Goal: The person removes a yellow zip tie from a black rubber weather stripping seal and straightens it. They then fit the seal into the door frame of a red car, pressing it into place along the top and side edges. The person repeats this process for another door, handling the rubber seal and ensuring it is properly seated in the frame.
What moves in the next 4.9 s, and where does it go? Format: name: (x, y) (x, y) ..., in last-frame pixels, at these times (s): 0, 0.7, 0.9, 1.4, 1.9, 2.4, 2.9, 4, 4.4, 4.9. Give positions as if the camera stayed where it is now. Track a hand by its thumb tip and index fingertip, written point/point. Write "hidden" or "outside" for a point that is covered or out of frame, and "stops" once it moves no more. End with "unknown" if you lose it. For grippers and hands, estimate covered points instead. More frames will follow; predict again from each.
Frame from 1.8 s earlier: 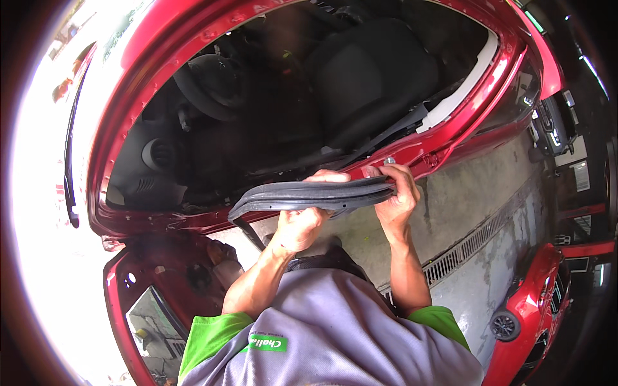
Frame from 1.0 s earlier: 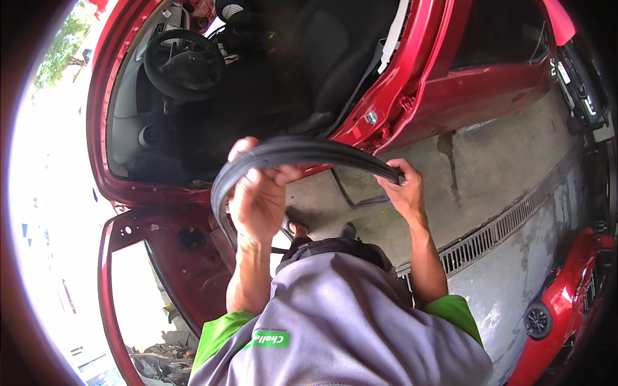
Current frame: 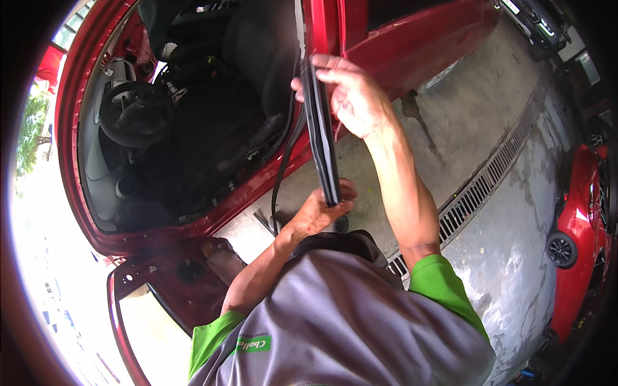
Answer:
black rubber weather stripping seal: (321, 130) (267, 100) (252, 67) (408, 22) (384, 150) (365, 149) (376, 153) (355, 214) (332, 216) (369, 191)
left hand: (351, 207)/(351, 188) (241, 206)/(209, 177) (204, 191)/(174, 158) (258, 169)/(247, 152) (233, 177)/(222, 161) (230, 168)/(217, 157) (317, 194)/(302, 133) (313, 196)/(326, 192) (329, 183)/(315, 157) (315, 227)/(332, 202)
right hand: (325, 72)/(316, 62) (360, 58)/(365, 31) (381, 42)/(412, 19) unknown

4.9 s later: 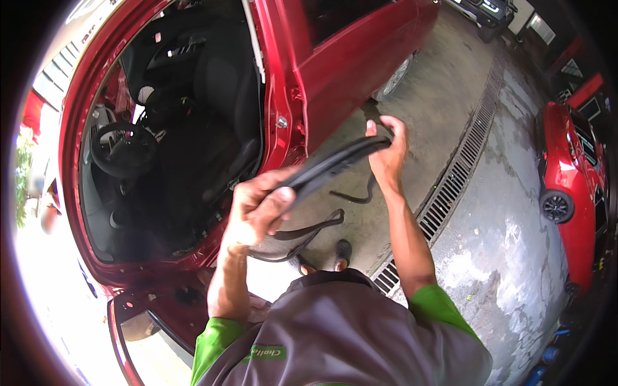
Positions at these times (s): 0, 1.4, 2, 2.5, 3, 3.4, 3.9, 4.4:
black rubber weather stripping seal: (333, 164) (274, 106) (189, 156) (109, 197) (120, 227) (126, 236) (115, 234) (105, 232)
left hand: (289, 188)/(301, 170) (187, 197)/(180, 196) (155, 208)/(145, 200) (117, 232)/(110, 234) (121, 249)/(116, 255) (122, 255)/(117, 260) (117, 259)/(116, 263) (113, 256)/(109, 263)
right hand: (367, 126)/(384, 122) (457, 123)/(463, 125) (265, 156)/(265, 143) (143, 171)/(123, 166) (150, 204)/(130, 210) (155, 222)/(138, 227) (137, 228)/(122, 226) (123, 222)/(111, 217)

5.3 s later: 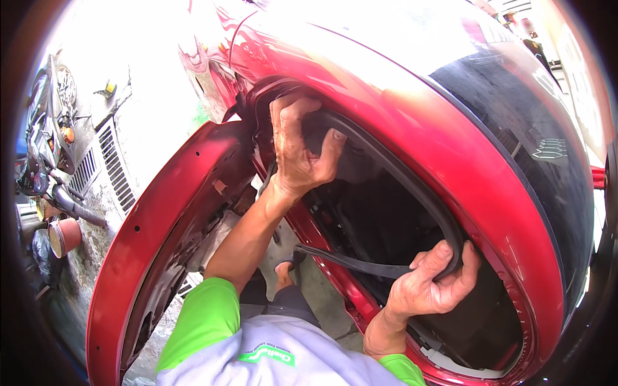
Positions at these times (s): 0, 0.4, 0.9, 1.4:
black rubber weather stripping seal: (401, 174) (405, 167) (382, 191) (318, 269)
left hand: (342, 130)/(317, 104) (352, 132)/(317, 107) (311, 147)/(303, 131) (305, 193)/(301, 173)
right hand: (447, 246)/(471, 241) (456, 229)/(480, 228) (396, 263)/(440, 257) (310, 330)/(348, 313)

